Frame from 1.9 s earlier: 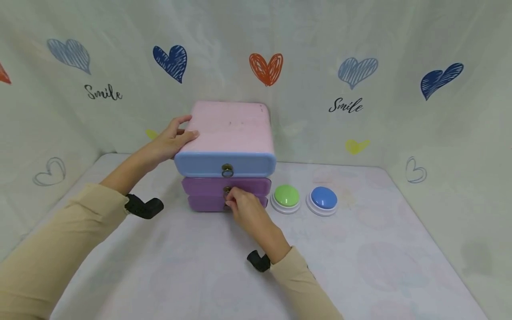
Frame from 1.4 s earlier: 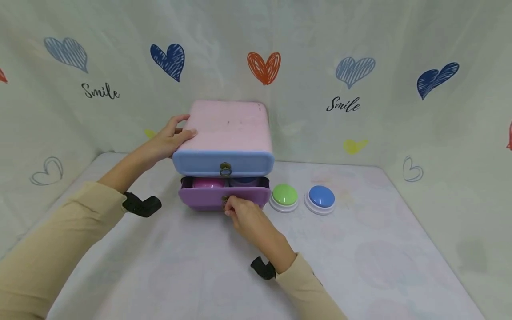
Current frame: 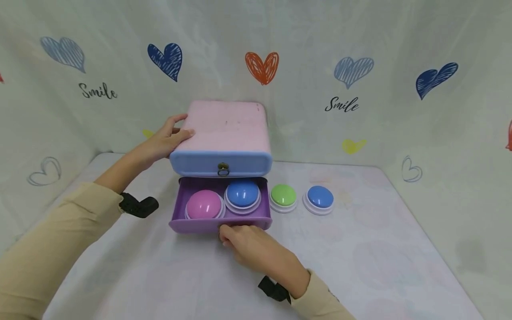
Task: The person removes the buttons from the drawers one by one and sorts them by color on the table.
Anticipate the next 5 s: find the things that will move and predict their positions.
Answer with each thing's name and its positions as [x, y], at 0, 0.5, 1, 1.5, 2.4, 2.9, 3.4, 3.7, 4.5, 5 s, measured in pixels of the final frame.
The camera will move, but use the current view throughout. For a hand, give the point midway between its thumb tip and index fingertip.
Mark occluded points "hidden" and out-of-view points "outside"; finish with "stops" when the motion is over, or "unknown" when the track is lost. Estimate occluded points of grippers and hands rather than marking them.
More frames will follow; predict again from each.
pink button with white base: [205, 206] [205, 206] [205, 206] [205, 206] [205, 206] [205, 206] [205, 206] [201, 225] [200, 224] [199, 213]
right hand: [223, 247] [221, 252] [219, 263] [217, 267] [216, 266] [213, 232] [203, 227] [195, 231] [189, 231] [184, 219]

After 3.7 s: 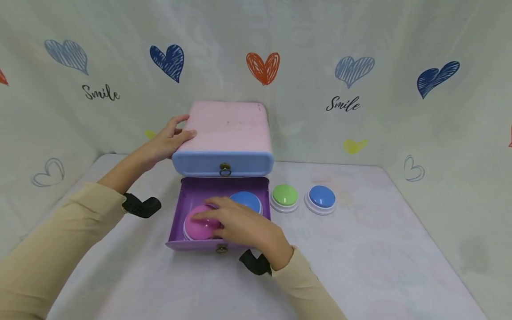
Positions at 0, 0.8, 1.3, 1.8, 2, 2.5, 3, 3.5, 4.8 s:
pink button with white base: [203, 223] [202, 222] [201, 212] [213, 199] [225, 197] [258, 193] [295, 186] [325, 183] [356, 196]
right hand: [198, 230] [191, 230] [187, 219] [199, 208] [212, 204] [247, 200] [286, 190] [318, 183] [356, 194]

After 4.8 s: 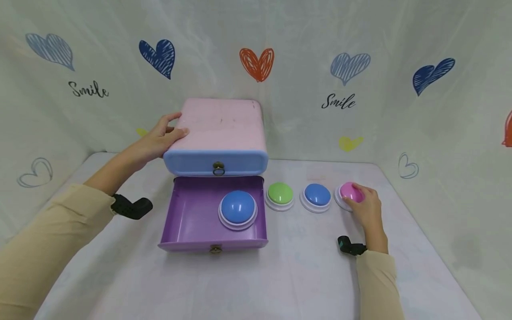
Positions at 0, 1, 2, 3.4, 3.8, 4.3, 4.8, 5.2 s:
right hand: [351, 192] [352, 195] [357, 189] [244, 214] [236, 218] [230, 216] stops

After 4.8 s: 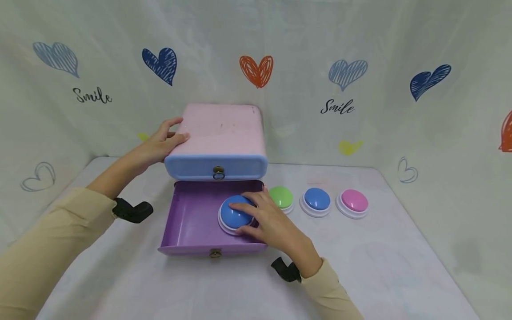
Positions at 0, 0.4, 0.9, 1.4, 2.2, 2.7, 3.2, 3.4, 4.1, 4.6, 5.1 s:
blue button with white base: [237, 213] [236, 213] [237, 212] [251, 203] [291, 204] [310, 218] [323, 229] [322, 232] [324, 234] stops
right hand: [230, 220] [230, 220] [232, 218] [245, 210] [287, 211] [307, 222] [319, 229] [318, 231] [319, 235] [321, 236] [311, 228]

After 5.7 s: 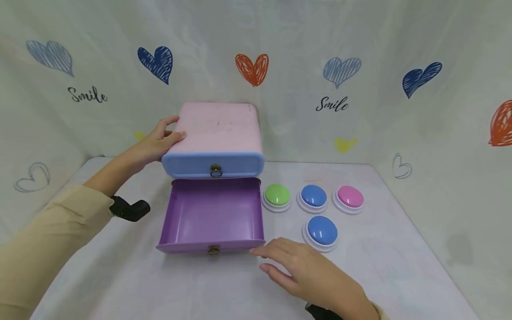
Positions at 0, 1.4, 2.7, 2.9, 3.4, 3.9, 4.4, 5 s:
purple drawer with ring pull: [214, 220] [214, 220] [213, 218] [213, 216] [213, 208] [214, 200] [215, 193] [216, 189]
right hand: [254, 263] [212, 272] [209, 266] [209, 259] [207, 240] [207, 221] [210, 208] [210, 203]

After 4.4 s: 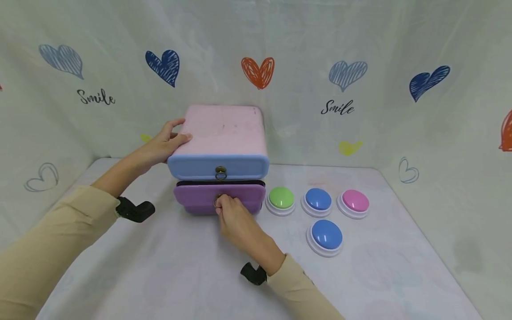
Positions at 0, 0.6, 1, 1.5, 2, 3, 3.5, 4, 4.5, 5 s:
right hand: [214, 210] [214, 204] [215, 203] [216, 204] [218, 211] [219, 220] [220, 217] [221, 218] [220, 230] [220, 241]

